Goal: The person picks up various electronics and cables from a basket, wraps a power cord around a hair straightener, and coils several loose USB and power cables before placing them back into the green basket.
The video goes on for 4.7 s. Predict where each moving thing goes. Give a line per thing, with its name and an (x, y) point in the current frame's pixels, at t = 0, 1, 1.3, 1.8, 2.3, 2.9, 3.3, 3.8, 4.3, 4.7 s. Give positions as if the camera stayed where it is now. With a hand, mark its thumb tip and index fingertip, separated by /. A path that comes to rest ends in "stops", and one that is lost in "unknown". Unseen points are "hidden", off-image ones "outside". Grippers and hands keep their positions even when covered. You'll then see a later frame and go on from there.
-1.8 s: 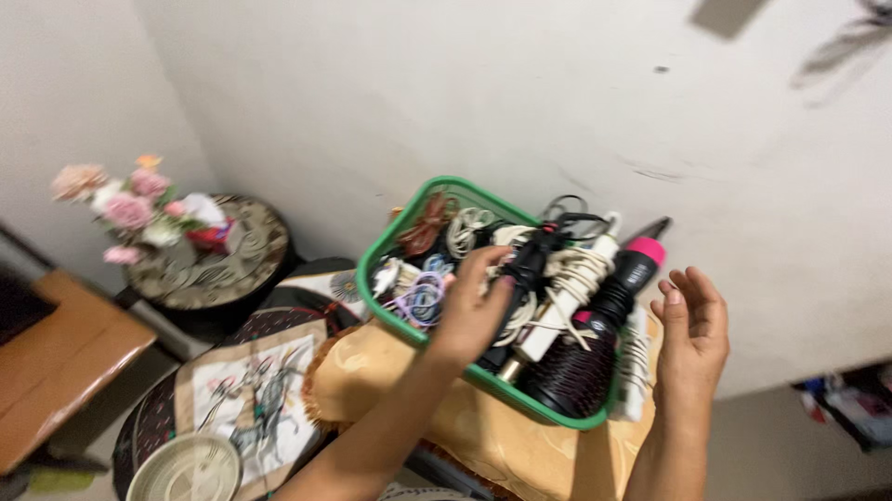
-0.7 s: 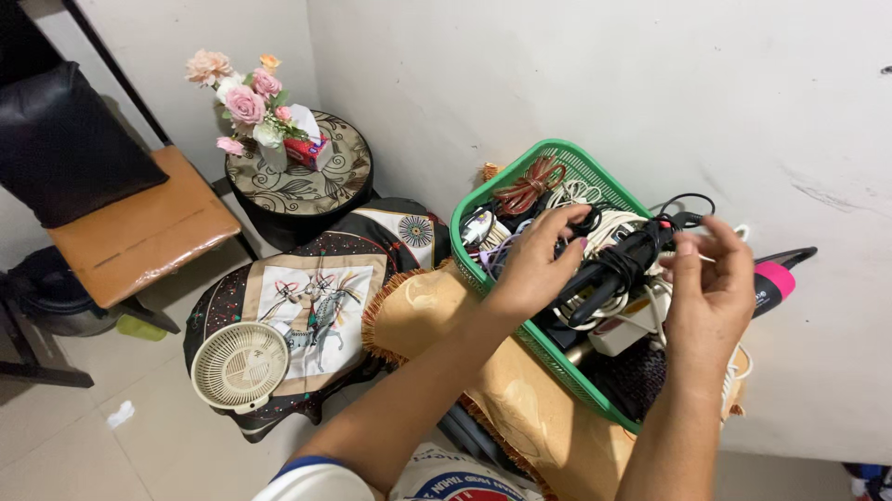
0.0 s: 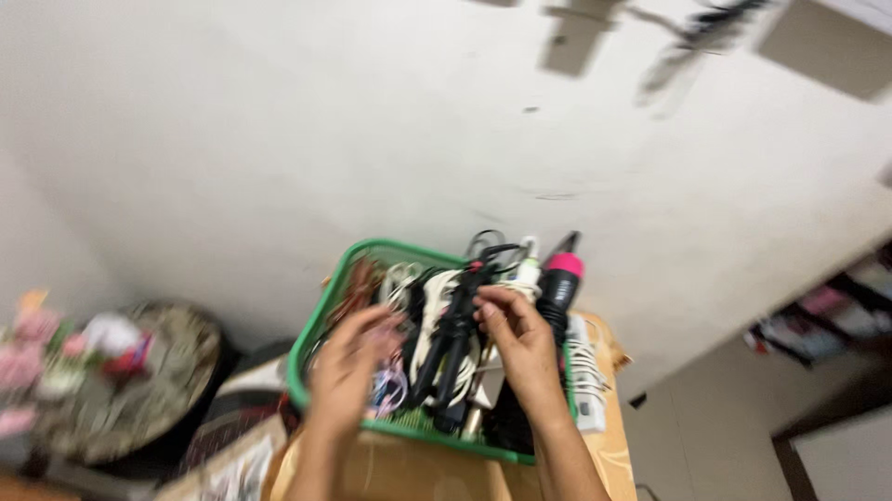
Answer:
white USB charger: hidden hidden hidden hidden hidden hidden (261, 336) (429, 262) (450, 307) (435, 334)
coiled lilac cable: (389, 385) (389, 385) (389, 385) (389, 385) (389, 385) (389, 385) (389, 385) (389, 385) (389, 385) (360, 366)
left hand: (378, 340)/(385, 312) (337, 236)/(347, 222) (363, 215)/(373, 205) (382, 350)/(392, 341) (381, 399)/(392, 386) (286, 431)/(303, 426) (218, 361)/(224, 348) (331, 288)/(333, 274) (364, 298)/(373, 285) (372, 348)/(378, 333)
right hand: (488, 309)/(481, 294) (417, 250)/(412, 230) (434, 216)/(428, 202) (390, 294)/(388, 282) (376, 310)/(366, 279) (317, 386)/(331, 377) (238, 366)/(275, 307) (433, 257)/(430, 230) (443, 311)/(467, 255) (426, 338)/(437, 291)

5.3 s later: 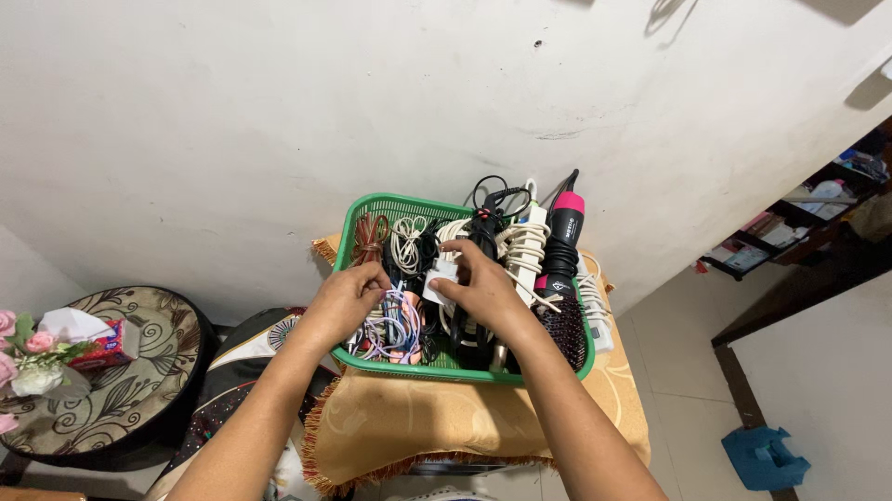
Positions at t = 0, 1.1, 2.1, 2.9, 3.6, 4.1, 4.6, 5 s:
black hair straightener: (481, 250) (481, 250) (498, 270) (609, 254) (838, 297) hidden outside outside
left hand: (384, 294)/(382, 286) (393, 294)/(396, 289) (485, 296)/(468, 247) (503, 299)/(480, 243) (539, 256)/(524, 205) (578, 211)/(569, 191) (574, 195)/(562, 168) (606, 155)/(586, 146)
right hand: (432, 285)/(443, 249) (409, 348)/(401, 336) (530, 286)/(552, 255) (509, 247)/(505, 220) (537, 315)/(537, 257) (603, 302)/(646, 233) (566, 340)/(570, 288) (565, 338)/(568, 283)

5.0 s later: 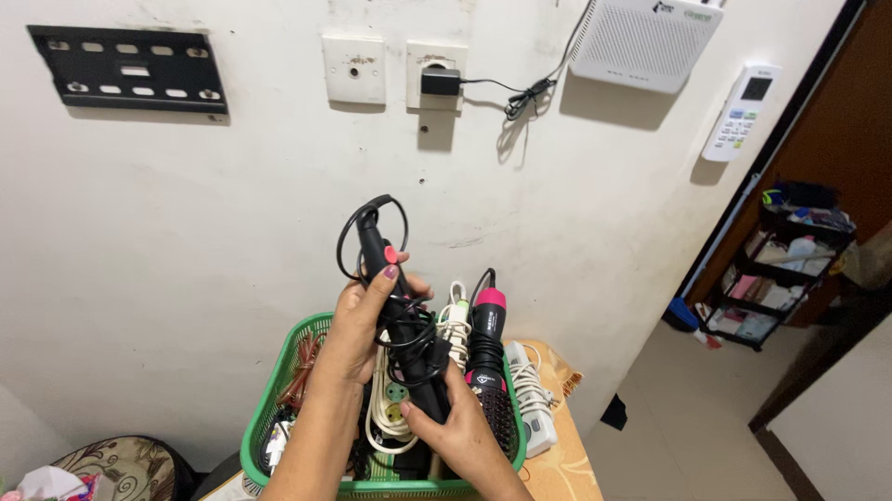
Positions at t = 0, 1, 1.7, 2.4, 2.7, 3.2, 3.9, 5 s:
black hair straightener: (404, 320) (354, 352) (225, 383) (242, 397) (261, 399) (292, 407) (282, 398) (294, 390)
white power strip with colored sockets: (393, 394) (393, 394) (393, 394) (368, 379) (361, 373) (360, 372) (371, 363) (386, 377)
left hand: (389, 263)/(403, 255) (363, 332)/(371, 327) (225, 360)/(245, 354) (244, 369)/(263, 364) (265, 372)/(279, 369) (298, 377)/(307, 378) (288, 373)/(302, 369) (302, 361)/(315, 347)
right hand: (402, 406)/(414, 360) (358, 438)/(393, 368) (411, 363)/(415, 352) (376, 369)/(386, 347) (368, 360)/(393, 317) (364, 363)/(386, 321) (377, 348)/(394, 305) (427, 348)/(430, 344)

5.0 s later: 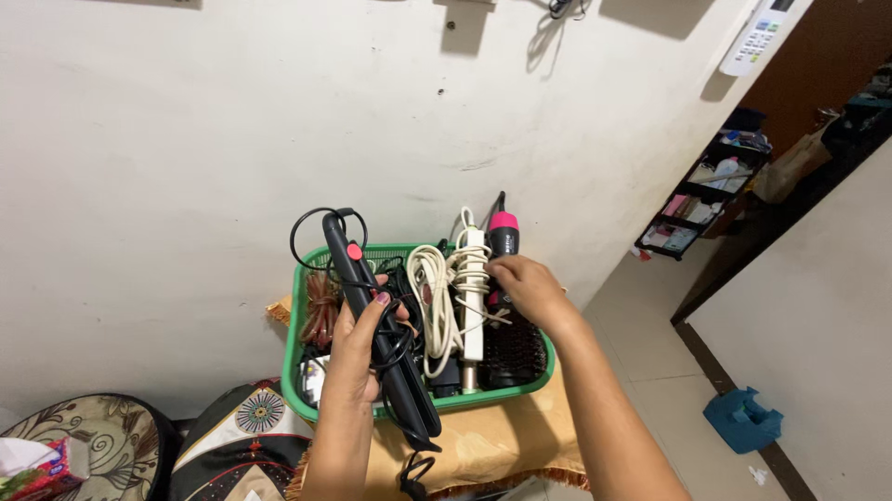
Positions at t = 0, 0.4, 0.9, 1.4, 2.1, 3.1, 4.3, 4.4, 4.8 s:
black hair straightener: (379, 327) (441, 281) (456, 251) (489, 272) (541, 289) (474, 295) (421, 293) (416, 301) (460, 301)
left hand: (384, 296)/(385, 280) (441, 249)/(445, 238) (448, 216)/(442, 205) (493, 232)/(513, 236) (545, 259)/(549, 247) (464, 257)/(473, 256) (406, 254)/(429, 253) (418, 262)/(434, 259) (454, 263)/(463, 264)
right hand: (496, 271)/(490, 267) (527, 300)/(500, 312) (588, 335)/(573, 365) (608, 348)/(592, 355) (603, 322)/(590, 320) (559, 340)/(546, 339) (583, 415)/(589, 414) (575, 374)/(581, 374) (573, 343)/(565, 322)

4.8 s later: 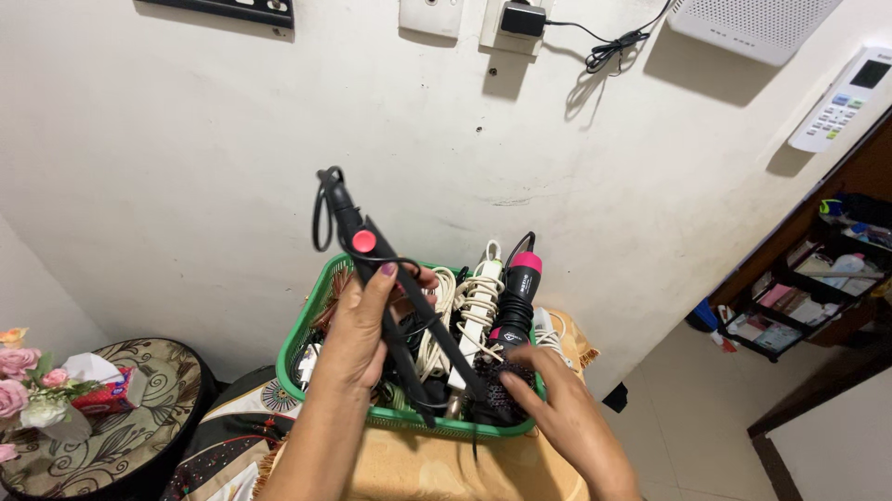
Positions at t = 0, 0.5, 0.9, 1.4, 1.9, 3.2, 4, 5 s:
black hair straightener: (394, 302) (447, 272) (446, 270) (445, 304) (472, 337) (405, 339) (434, 371) (402, 352)
left hand: (393, 266)/(411, 272) (446, 230)/(461, 240) (437, 219)/(451, 228) (463, 277)/(468, 277) (492, 319)/(493, 309) (427, 300)/(419, 283) (447, 337)/(466, 316) (374, 285)/(411, 322)
right hand: (508, 377)/(514, 358) (499, 324)/(492, 319) (471, 420)/(475, 413) (538, 362)/(524, 361) (501, 345)/(498, 314) (541, 397)/(528, 396) (556, 329)/(538, 337) (542, 384)/(523, 387)

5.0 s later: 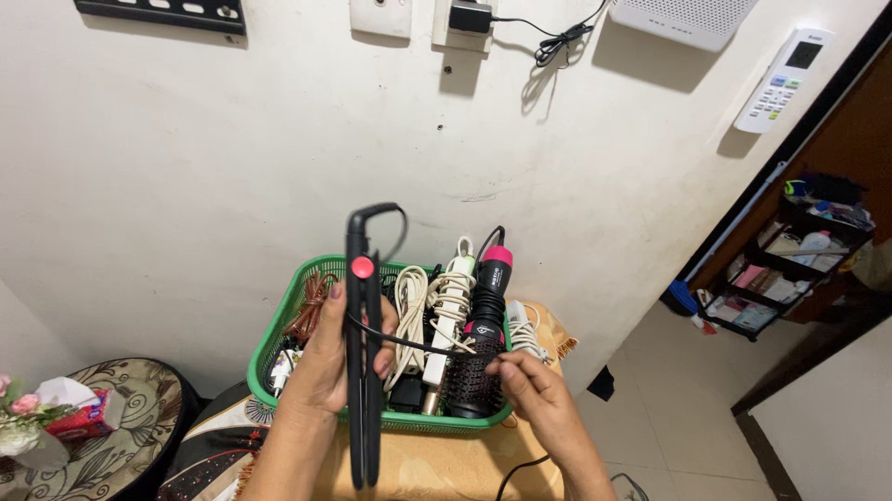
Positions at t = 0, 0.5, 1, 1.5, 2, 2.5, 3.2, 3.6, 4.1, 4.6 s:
black hair straightener: (364, 345) (375, 367) (375, 365) (391, 365) (389, 370) (405, 334) (408, 294) (410, 337) (421, 308) (366, 301)
left hand: (328, 281)/(370, 315) (347, 316)/(395, 319) (354, 322)/(405, 298) (408, 329)/(416, 305) (392, 328)/(417, 291) (389, 279)/(421, 255) (371, 248)/(380, 241) (397, 288)/(405, 279) (356, 249)/(384, 251) (332, 250)/(340, 245)
right hand: (506, 367)/(489, 371) (483, 362)/(466, 347) (453, 356)/(438, 359) (478, 345)/(461, 337) (481, 321)/(464, 326) (442, 333)/(427, 336) (395, 377)/(387, 371) (446, 355)/(453, 360) (418, 340)/(402, 359) (439, 353)/(438, 356)

